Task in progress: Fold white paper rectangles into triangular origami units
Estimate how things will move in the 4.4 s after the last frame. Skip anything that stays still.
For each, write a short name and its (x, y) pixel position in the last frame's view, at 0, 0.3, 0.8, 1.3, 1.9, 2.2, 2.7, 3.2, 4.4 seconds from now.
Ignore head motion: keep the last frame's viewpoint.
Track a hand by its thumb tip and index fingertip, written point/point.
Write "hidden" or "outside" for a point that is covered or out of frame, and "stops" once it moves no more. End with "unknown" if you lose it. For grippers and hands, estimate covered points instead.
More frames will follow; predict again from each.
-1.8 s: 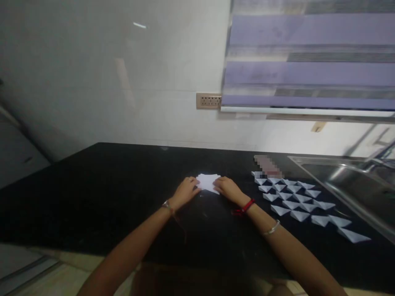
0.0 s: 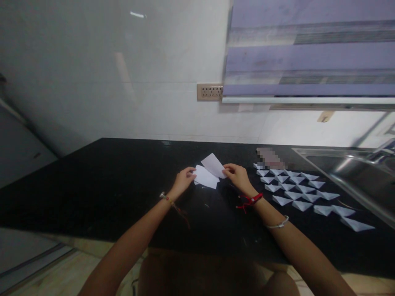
white paper sheet: (214, 165) (217, 165) (222, 187) (226, 198) stops
left hand: (196, 176)/(196, 171) (196, 173)/(194, 165) (212, 197)/(216, 195) (211, 202)/(218, 200) (214, 202)/(218, 197) (216, 205)/(218, 200) (214, 203)/(218, 200) (212, 202)/(216, 200) (216, 202)/(220, 196)
right hand: (224, 170)/(223, 169) (225, 168)/(226, 168) (230, 192)/(230, 190) (235, 192)/(226, 193) (235, 196)/(225, 198) (235, 197)/(224, 199) (228, 198)/(220, 196) (241, 197)/(233, 199) (234, 193)/(229, 193)

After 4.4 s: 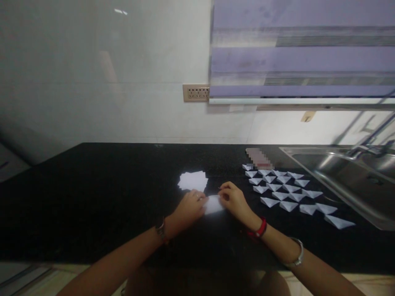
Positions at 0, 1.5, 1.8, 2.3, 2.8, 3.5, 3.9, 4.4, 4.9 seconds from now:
left hand: (205, 207)/(209, 201) (204, 206)/(211, 201) (204, 206)/(211, 200) (204, 207)/(212, 200) (206, 204)/(200, 199) (207, 204)/(210, 204) stops
right hand: (222, 197)/(218, 198) (217, 205)/(215, 211) (226, 203)/(227, 206) (228, 206)/(230, 210) (220, 206)/(218, 210) (219, 206)/(215, 206) (218, 205)/(214, 207) (218, 204)/(212, 204) (218, 204)/(211, 203)

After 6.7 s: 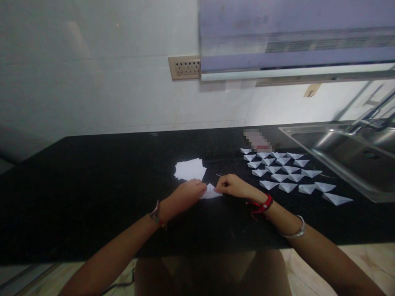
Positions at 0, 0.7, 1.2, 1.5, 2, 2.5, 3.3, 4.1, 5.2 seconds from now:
white paper sheet: (211, 192) (211, 192) (210, 191) (210, 192) (209, 189) (211, 198) (210, 202) (208, 189) (206, 186)
left hand: (203, 191)/(202, 193) (205, 194)/(206, 193) (201, 197)/(207, 197) (193, 197)/(202, 196) (200, 195)/(200, 197) (200, 195)/(200, 197) (192, 203)/(199, 205) (203, 187)/(203, 188) (205, 183)/(201, 175)
right hand: (216, 190)/(218, 193) (215, 188)/(216, 192) (218, 193)/(213, 195) (227, 195)/(221, 199) (218, 194)/(219, 196) (218, 193)/(216, 195) (227, 199)/(226, 204) (213, 191)/(211, 192) (210, 188)/(206, 191)

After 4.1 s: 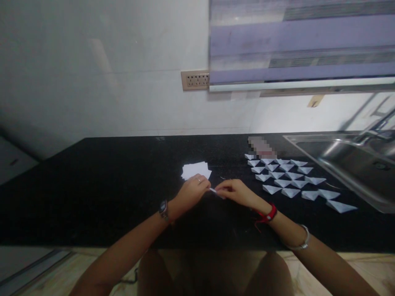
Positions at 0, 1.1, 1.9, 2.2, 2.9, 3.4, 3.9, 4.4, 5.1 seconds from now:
white paper sheet: (213, 190) (211, 187) (209, 186) (209, 183) (208, 182) (208, 179) (207, 183) (209, 185) (210, 179)
left hand: (209, 188)/(208, 189) (210, 184)/(206, 177) (211, 186)/(210, 178) (208, 183)/(207, 179) (208, 186)/(206, 179) (207, 181)/(206, 170) (209, 184)/(206, 176) (210, 187)/(207, 178) (204, 182)/(208, 179)
right hand: (218, 192)/(216, 194) (214, 189)/(211, 192) (216, 189)/(211, 191) (217, 186)/(211, 184) (214, 187)/(211, 187) (214, 181)/(211, 173) (214, 186)/(210, 179) (216, 186)/(214, 183) (219, 181)/(212, 178)

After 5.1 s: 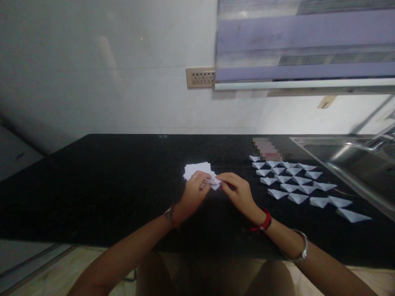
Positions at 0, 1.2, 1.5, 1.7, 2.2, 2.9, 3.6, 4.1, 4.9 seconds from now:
white paper sheet: (214, 181) (217, 190) (217, 191) (217, 192) (218, 191) (220, 192) (215, 196) (214, 199) (213, 201)
left hand: (207, 184)/(211, 181) (213, 189)/(215, 191) (218, 191)/(215, 192) (218, 191)/(213, 189) (208, 194)/(210, 196) (217, 193)/(216, 190) (212, 192)/(212, 190) (210, 197)/(209, 197) (203, 202)/(206, 204)
right hand: (223, 183)/(215, 180) (220, 194)/(215, 191) (220, 189)/(218, 192) (219, 191)/(217, 192) (224, 185)/(221, 179) (222, 190)/(219, 181) (220, 194)/(217, 189) (218, 198)/(217, 197) (222, 211)/(219, 210)

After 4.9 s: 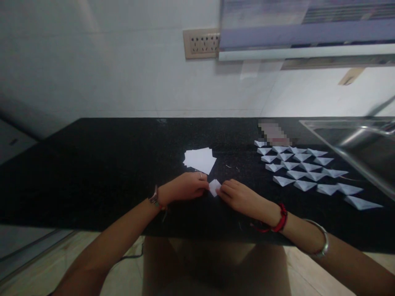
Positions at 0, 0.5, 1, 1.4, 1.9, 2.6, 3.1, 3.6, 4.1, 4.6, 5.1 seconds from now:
left hand: (204, 189)/(208, 190) (205, 192)/(209, 191) (209, 190)/(208, 189) (212, 181)/(214, 177) (212, 191)/(212, 187) (210, 182)/(214, 181) (211, 185)/(212, 182) (214, 182)/(213, 184) (214, 182)/(215, 180) (210, 187)/(213, 187) (210, 183)/(214, 179)
right hand: (224, 197)/(220, 196) (228, 201)/(223, 202) (224, 193)/(221, 194) (226, 179)/(220, 177) (225, 189)/(221, 189) (226, 185)/(222, 184) (228, 185)/(222, 181) (222, 181)/(221, 185) (220, 179)/(220, 181) (227, 188)/(223, 189) (222, 186)/(222, 186)

